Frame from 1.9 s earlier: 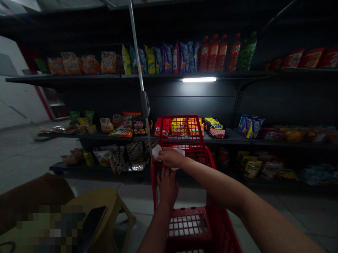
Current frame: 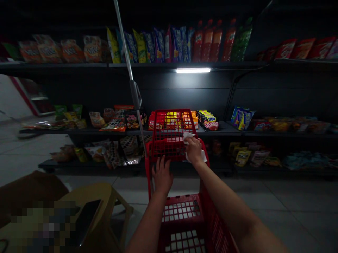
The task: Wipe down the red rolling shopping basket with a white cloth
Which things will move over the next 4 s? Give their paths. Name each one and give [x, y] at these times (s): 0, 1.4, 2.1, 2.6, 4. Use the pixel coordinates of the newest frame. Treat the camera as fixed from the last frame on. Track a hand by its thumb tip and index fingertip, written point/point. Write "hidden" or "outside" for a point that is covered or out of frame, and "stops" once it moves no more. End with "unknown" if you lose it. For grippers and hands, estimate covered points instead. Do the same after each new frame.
white cloth: [189, 140] [189, 152] [186, 151] [180, 152] [176, 153]
left hand: [168, 173]/[170, 160] [171, 172]/[173, 159] [167, 171]/[167, 158] [165, 172]/[159, 157] [163, 168]/[156, 155]
right hand: [189, 145]/[185, 140] [193, 150]/[190, 146] [188, 155]/[185, 151] [181, 161]/[176, 158] [164, 164]/[158, 160]

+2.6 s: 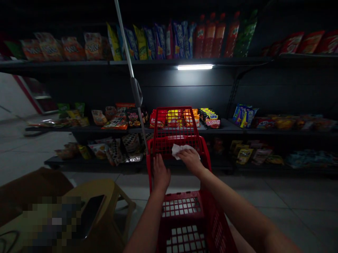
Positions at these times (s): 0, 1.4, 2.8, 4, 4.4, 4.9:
white cloth: [181, 150] [177, 150] [193, 153] [190, 155] [180, 151] [180, 160]
left hand: [166, 168]/[160, 154] [164, 165]/[157, 153] [165, 172]/[166, 156] [171, 177]/[170, 161] [170, 180]/[169, 163] [169, 181]/[168, 163]
right hand: [182, 158]/[176, 155] [165, 161]/[159, 157] [196, 154]/[192, 151] [194, 155]/[190, 152] [176, 161]/[170, 153] [177, 149]/[173, 147]

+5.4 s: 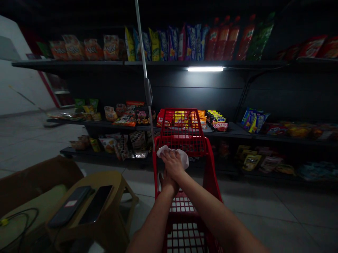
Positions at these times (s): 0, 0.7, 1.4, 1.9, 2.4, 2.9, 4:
white cloth: [174, 155] [170, 148] [175, 144] [186, 146] [186, 147] [192, 141] [202, 144]
left hand: [177, 177]/[177, 166] [175, 178]/[177, 168] [176, 180]/[180, 172] [177, 178]/[181, 170] [177, 179]/[182, 171] [177, 178]/[181, 170] [183, 173]/[184, 159]
right hand: [166, 162]/[161, 154] [173, 152]/[168, 148] [165, 152]/[164, 145] [188, 150]/[186, 145] [191, 155]/[187, 150] [193, 149]/[192, 143] [205, 153]/[203, 147]

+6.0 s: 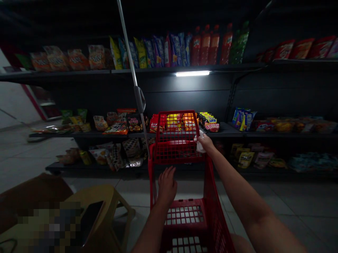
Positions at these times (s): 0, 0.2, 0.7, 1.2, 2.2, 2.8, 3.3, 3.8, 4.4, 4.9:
white cloth: [200, 143] [205, 147] [209, 182] [178, 200] [166, 174] [185, 180] [188, 202] [181, 213] [161, 163] [191, 158]
red hinged mesh basket flap: [177, 135] [179, 136] [190, 201] [187, 202] stops
left hand: [172, 181]/[175, 168] [174, 177]/[172, 164] [156, 216]/[169, 213] [158, 226]/[166, 216] [167, 238]/[172, 221] outside/[176, 231] outside/[175, 229] outside/[175, 229] [178, 252]/[174, 235] [180, 252]/[177, 234]
right hand: [198, 137]/[198, 137] [203, 143]/[203, 138] [222, 184]/[215, 178] [183, 212]/[173, 206] [156, 185]/[150, 180] [190, 190]/[185, 186] [202, 184]/[198, 178] [184, 243]/[173, 223] [159, 170]/[156, 164] [192, 162]/[191, 156]

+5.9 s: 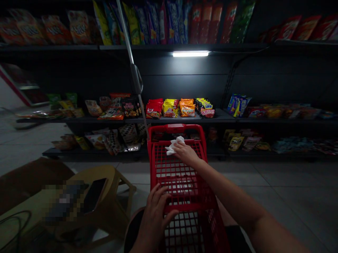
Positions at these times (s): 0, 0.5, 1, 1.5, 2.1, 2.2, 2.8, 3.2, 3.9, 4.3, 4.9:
white cloth: [175, 145] [177, 179] [166, 149] [167, 166] [167, 166] [169, 171] [165, 158] [170, 181] [167, 178] [167, 161] [166, 166]
left hand: [173, 209]/[171, 198] [174, 209]/[171, 194] [172, 209]/[170, 197] [173, 209]/[171, 197] [172, 209]/[170, 198] [172, 209]/[171, 197] [174, 210]/[170, 197] [173, 209]/[169, 195] [167, 209]/[170, 197] stops
right hand: [174, 154]/[171, 149] [177, 195]/[172, 187] [160, 151]/[160, 151] [163, 175]/[160, 173] [161, 178]/[160, 177] [163, 189]/[162, 187] [167, 162]/[167, 161] [174, 206]/[166, 193] [175, 181]/[169, 180] [170, 165]/[171, 159] [169, 162]/[171, 163]

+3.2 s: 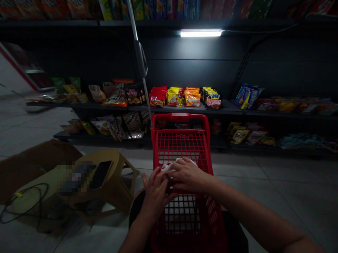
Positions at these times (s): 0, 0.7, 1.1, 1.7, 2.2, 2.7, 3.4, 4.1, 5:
white cloth: [172, 167] [169, 163] [170, 148] [169, 153] [169, 147] [176, 157] [175, 178] [181, 151] [187, 149]
left hand: [174, 191]/[170, 179] [167, 191]/[171, 181] stops
right hand: [174, 188]/[168, 177] [177, 167]/[171, 165] [172, 152]/[174, 147] [172, 149]/[173, 150] [172, 155]/[173, 154] [176, 151]/[178, 151] [180, 186]/[180, 183] [183, 161]/[182, 154] [188, 158]/[188, 153]

